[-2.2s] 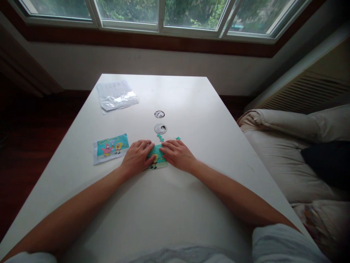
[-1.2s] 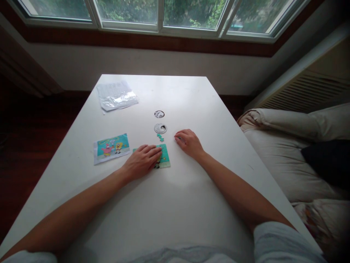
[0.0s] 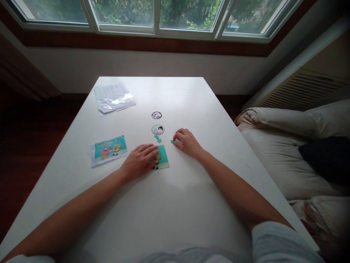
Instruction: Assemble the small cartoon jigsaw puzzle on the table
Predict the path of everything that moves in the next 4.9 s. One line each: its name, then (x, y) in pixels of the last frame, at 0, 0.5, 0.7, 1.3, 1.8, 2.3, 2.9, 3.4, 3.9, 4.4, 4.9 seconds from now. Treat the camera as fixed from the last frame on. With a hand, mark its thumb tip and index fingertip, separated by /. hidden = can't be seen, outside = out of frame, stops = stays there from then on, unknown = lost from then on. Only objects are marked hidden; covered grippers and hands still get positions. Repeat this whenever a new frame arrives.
cartoon jigsaw puzzle: (151, 158) (156, 158) (156, 159) (156, 159) (163, 161) stops
small teal puzzle piece: (172, 142) (171, 141) (171, 141) (164, 141) (164, 142) (158, 147) (151, 152) (152, 151) (146, 151) stops
left hand: (156, 160)/(161, 153) (157, 165)/(164, 157) (155, 161)/(160, 154) (141, 152)/(145, 148) (148, 154)/(151, 149) (147, 150)/(149, 149) (151, 152)/(149, 151) (151, 151)/(149, 149) (146, 151)/(145, 151) stops
right hand: (174, 142)/(174, 141) (173, 142)/(172, 139) (173, 142)/(172, 140) (173, 143)/(172, 143) (166, 143)/(164, 142) (161, 148)/(161, 149) (154, 155)/(155, 157) (154, 154)/(156, 156) (158, 153)/(158, 156) (158, 155)/(158, 158) (158, 157)/(157, 159)

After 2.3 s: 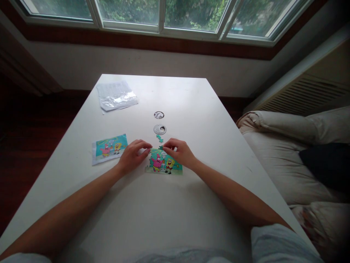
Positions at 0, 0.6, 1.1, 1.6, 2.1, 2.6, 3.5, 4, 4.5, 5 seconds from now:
small teal puzzle piece: (161, 148) (154, 152) (155, 151) (149, 150) (150, 154) (149, 153) hidden hidden hidden hidden
right hand: (164, 149)/(164, 150) (156, 156)/(158, 158) (157, 154)/(158, 157) (161, 154)/(160, 157) (160, 155)/(160, 158) (160, 157)/(159, 159) (160, 158)/(159, 159) (160, 157)/(159, 159) (160, 157)/(159, 159) (165, 145)/(164, 147)

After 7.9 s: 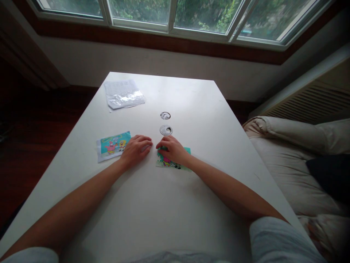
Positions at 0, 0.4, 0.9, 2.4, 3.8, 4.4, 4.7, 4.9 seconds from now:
small teal puzzle piece: hidden (170, 141) (170, 141) (170, 140) (165, 150) (160, 158) stops
left hand: (150, 146)/(154, 145) (154, 156)/(160, 156) (156, 159)/(162, 159) (153, 152)/(160, 151) stops
right hand: (160, 149)/(157, 149) (171, 146)/(169, 148) (174, 151)/(173, 145) (171, 142)/(171, 140) (168, 153)/(165, 151) (163, 160)/(159, 159) stops

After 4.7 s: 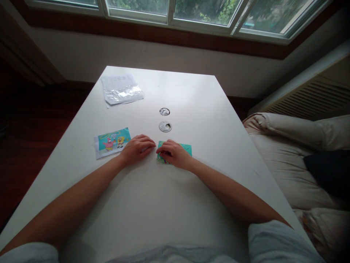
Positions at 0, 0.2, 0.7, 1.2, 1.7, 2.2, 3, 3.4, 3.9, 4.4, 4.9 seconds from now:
left hand: (153, 148)/(157, 148) (153, 148)/(158, 148) (152, 151)/(157, 151) (157, 156)/(163, 156) (156, 159)/(163, 156) (154, 160)/(160, 157) (154, 148)/(159, 144) (155, 147)/(158, 144) (153, 148)/(159, 144) (153, 146)/(157, 147) (150, 150)/(154, 149)
right hand: (160, 154)/(156, 155) (160, 155)/(156, 155) (169, 144)/(165, 146) (169, 145)/(166, 146) (169, 143)/(167, 144) (168, 144)/(166, 145) (165, 146)/(164, 144) (164, 148)/(163, 144) (166, 147)/(164, 145) (165, 148)/(163, 147) (158, 157)/(158, 150)

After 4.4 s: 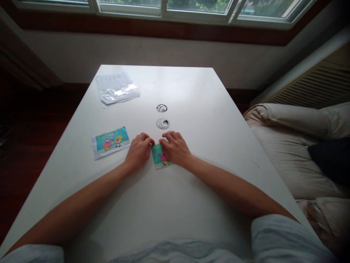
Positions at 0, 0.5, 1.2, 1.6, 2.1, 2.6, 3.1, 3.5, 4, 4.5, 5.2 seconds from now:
cartoon jigsaw puzzle: (170, 154) (168, 155) (169, 156) (168, 158) (167, 159) (168, 157) (169, 156) (170, 154) (166, 143) (166, 139) (168, 130)
left hand: (150, 144)/(154, 145) (147, 148)/(152, 147) (147, 149)/(152, 149) (147, 148)/(150, 152) (144, 149)/(147, 152) (154, 162)/(152, 155) (159, 175)/(162, 156) (158, 171)/(163, 151) (153, 157)/(158, 135) (153, 153)/(160, 129) (152, 140)/(158, 120)
right hand: (162, 146)/(160, 145) (156, 155)/(155, 148) (156, 155)/(156, 148) (158, 149)/(159, 149) (155, 150)/(159, 148) (157, 145)/(160, 145) (160, 141)/(160, 144) (177, 127)/(175, 132) (178, 126)/(174, 127) (176, 125)/(173, 126) (165, 126)/(164, 120)

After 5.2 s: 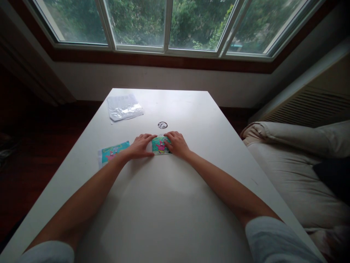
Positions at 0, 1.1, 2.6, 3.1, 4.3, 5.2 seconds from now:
cartoon jigsaw puzzle: (167, 145) (167, 145) (169, 147) (164, 152) (165, 149) (171, 158)
left hand: (153, 154)/(158, 137) (154, 153)/(158, 136) (156, 154)/(159, 137) (157, 144)/(157, 145) (155, 142)/(155, 142) (160, 147)/(159, 148)
right hand: (165, 142)/(164, 137) (166, 136)/(167, 136) (167, 138)/(167, 139) (162, 141)/(161, 142) (166, 142)/(167, 143) (161, 145)/(167, 147)

